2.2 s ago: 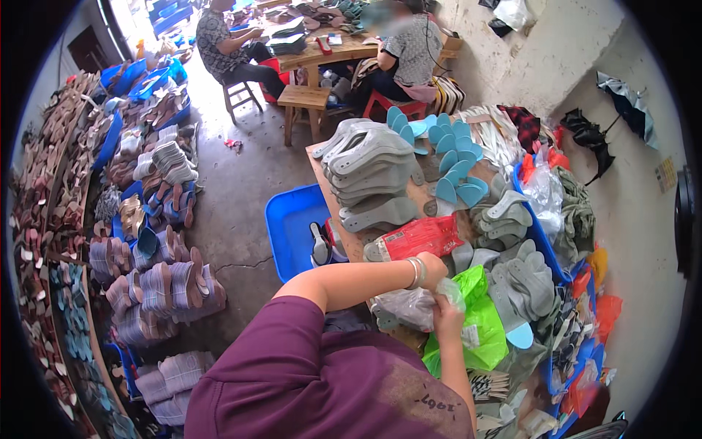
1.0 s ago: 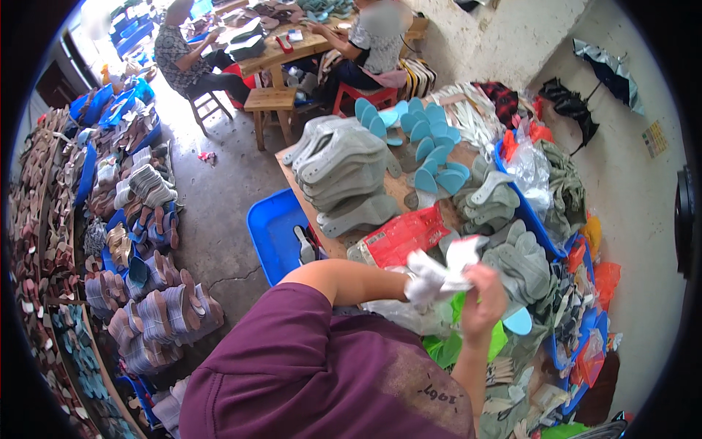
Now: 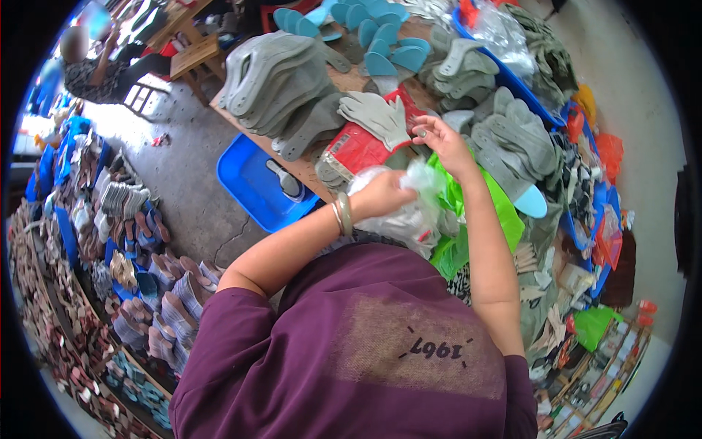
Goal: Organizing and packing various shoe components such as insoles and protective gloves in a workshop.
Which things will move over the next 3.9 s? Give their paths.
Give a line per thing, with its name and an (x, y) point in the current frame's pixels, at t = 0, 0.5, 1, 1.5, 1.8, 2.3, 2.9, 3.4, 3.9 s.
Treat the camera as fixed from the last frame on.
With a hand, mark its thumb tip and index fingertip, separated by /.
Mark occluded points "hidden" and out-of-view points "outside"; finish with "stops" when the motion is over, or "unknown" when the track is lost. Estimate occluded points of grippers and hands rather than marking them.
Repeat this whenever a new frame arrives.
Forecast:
green plastic bag: (474, 219) (474, 219) (474, 219) (474, 219) (461, 194) (475, 202) (542, 213) (513, 197) (527, 229)
clear plastic bag of white gloves: (397, 214) (465, 229) (471, 289) (460, 290) (457, 289) (460, 265) (478, 283) (493, 263) hidden
clear disposable plastic glove: hidden (463, 159) (478, 360) (483, 354) (445, 221) (450, 221) (483, 259) (474, 301) (452, 331)
left hand: (410, 195)/(410, 188) (461, 207)/(456, 204) (462, 371)/(469, 359) (472, 345)/(478, 338) (446, 236)/(428, 217) (446, 238)/(450, 231) (473, 273)/(478, 267) (468, 298)/(473, 290) (452, 321)/(457, 312)
right hand: (422, 129)/(417, 120) (442, 251)/(482, 207) (472, 305)/(488, 284) (451, 325)/(473, 307) (458, 312)/(472, 300) (455, 276)/(475, 264) (500, 286)/(491, 269) (481, 259)/(492, 246) (521, 276)/(510, 248)

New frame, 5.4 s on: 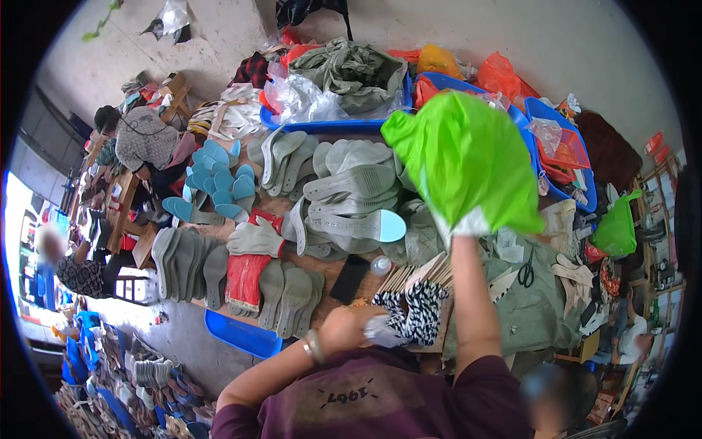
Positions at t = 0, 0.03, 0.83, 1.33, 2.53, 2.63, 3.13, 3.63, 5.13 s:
green plastic bag: (463, 162) (474, 148) (469, 111) stops
white knit gloves with red cuffs: (254, 237) (254, 237) (254, 237) (254, 237) (267, 225) (243, 233) (222, 340) (206, 306) (254, 271)
red plastic packet: (246, 277) (246, 277) (246, 277) (246, 277) (246, 277) (246, 277) (246, 277) (255, 258) (288, 284)
clear disposable plastic glove: (383, 330) (372, 329) (281, 335) (222, 357) (223, 339) (217, 330) (209, 333) (182, 300) (231, 273)
left hand: (377, 334)/(386, 313) (371, 335)/(379, 314) (276, 329)/(292, 319) (212, 351)/(221, 343) (209, 322)/(220, 327) (204, 318)/(213, 319) (216, 336)/(217, 327) (190, 306)/(190, 295) (235, 280)/(229, 274)
right hand: (463, 176)/(457, 168) (475, 156)/(470, 149) (333, 317)/(329, 298) (240, 356)/(237, 352) (281, 225)/(286, 213) (251, 235)/(248, 223) (242, 342)/(236, 338) (259, 291)/(263, 288) (306, 336)/(307, 338)

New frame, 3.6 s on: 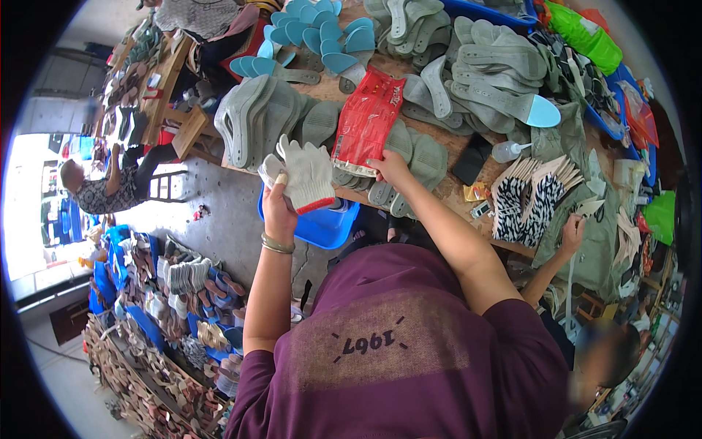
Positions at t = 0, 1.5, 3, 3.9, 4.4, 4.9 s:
white knit gloves with red cuffs: (305, 176) (361, 138) (352, 140) stops
red plastic packet: (369, 121) (416, 151) (412, 155) stops
clear disposable plastic glove: (270, 170) (332, 138) (412, 197) (341, 233) (333, 286) (321, 293)
clear disposable plastic glove: hidden hidden (308, 196) (288, 248) (283, 279) (285, 277)
left hand: (284, 176)/(282, 163) (340, 146)/(327, 140) (329, 196)/(332, 191) (292, 240)/(304, 230) (306, 294)/(304, 280) (307, 288)/(308, 289)
right hand: (369, 160)/(370, 158) (426, 216)/(423, 219) (421, 179)/(419, 178) (379, 222)/(376, 222) (320, 278)/(330, 277) (334, 288)/(342, 281)

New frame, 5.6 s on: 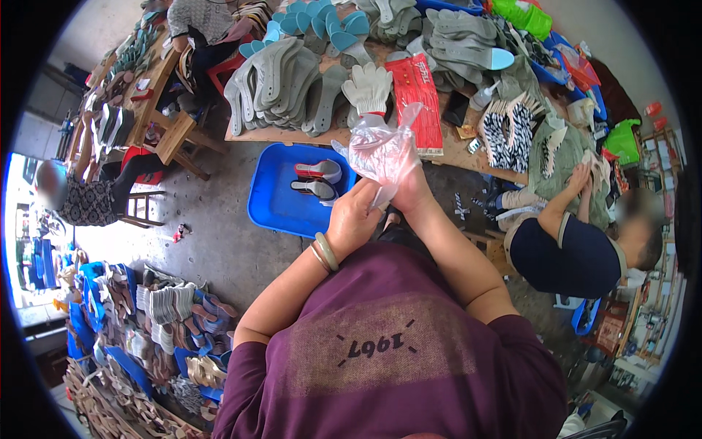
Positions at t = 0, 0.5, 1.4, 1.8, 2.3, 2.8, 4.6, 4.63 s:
clear disposable plastic glove: (383, 151) (394, 128) (401, 112) (384, 118) (393, 172) (420, 158) (378, 97) (378, 97)
clear disposable plastic glove: hidden hidden hidden hidden (340, 163) (335, 159) (320, 149) (320, 149)
left hand: (380, 204)/(383, 191) (412, 196)/(415, 186) (398, 160)/(389, 138) (381, 154)/(384, 150) (319, 150)/(341, 143) (284, 172)/(299, 174) (298, 168)/(307, 163) (297, 167)/(307, 160)
right hand: (403, 135)/(372, 132) (441, 110)/(390, 96) (372, 80)/(370, 76) (358, 93)/(351, 82) (355, 160)/(352, 152) (392, 126)/(392, 125) (335, 69)/(334, 70) (337, 68)/(335, 68)

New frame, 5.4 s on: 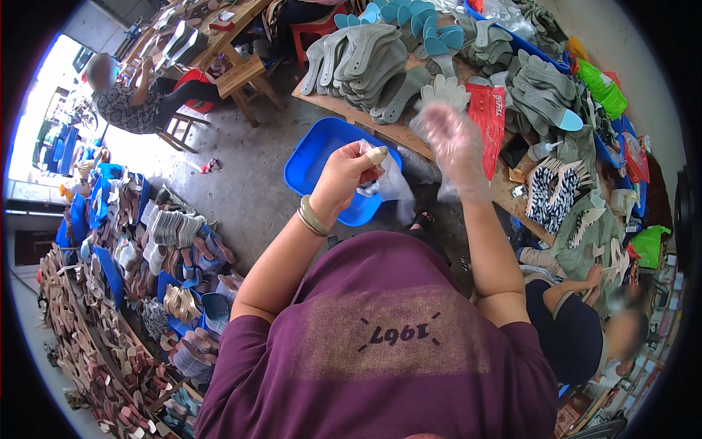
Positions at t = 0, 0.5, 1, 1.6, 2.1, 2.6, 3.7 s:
clear disposable plastic glove: (455, 148) (437, 188) (443, 187) (440, 207) (444, 214) (441, 219) (441, 239)
clear disposable plastic glove: (391, 182) (391, 184) (393, 190) (399, 214) (402, 221) (402, 220) (407, 214)
left hand: (378, 150)/(382, 152) (379, 153)/(389, 157) (387, 174)/(390, 174) (389, 190)/(390, 191) (390, 195)/(391, 196) (387, 199)/(388, 200) (396, 210)/(394, 211)
right hand: (420, 127)/(426, 110) (402, 170)/(397, 168) (409, 170)/(401, 167) (407, 191)/(404, 188) (406, 200)/(401, 194) (409, 206)/(403, 201) (410, 225)/(413, 206)

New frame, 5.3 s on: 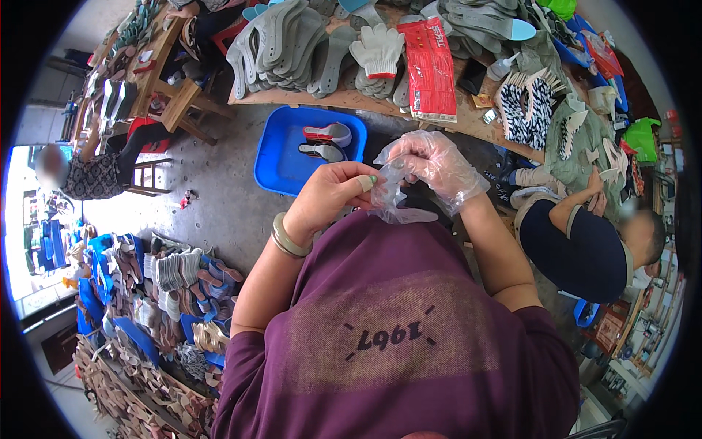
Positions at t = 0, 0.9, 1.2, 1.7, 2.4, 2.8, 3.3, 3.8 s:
clear disposable plastic glove: (441, 167) (416, 151) (406, 177) (400, 155) (344, 186) (343, 169) (307, 173) (360, 183)
clear disposable plastic glove: (393, 194) (374, 178) (357, 166) (343, 138) (299, 129) (293, 122) (267, 133) (295, 139)
left hand: (370, 178)/(380, 178) (355, 173)/(361, 175) (349, 165)/(356, 162) (322, 173)/(327, 168) (328, 148)/(306, 114) (329, 155)/(320, 120) (293, 135)/(291, 111) (272, 134)/(298, 110)
right hand: (398, 161)/(395, 161) (371, 154)/(364, 138) (364, 170)/(360, 151) (369, 133)/(359, 122) (313, 188)/(300, 192) (304, 168)/(293, 170) (278, 169)/(272, 156) (315, 183)/(313, 173)

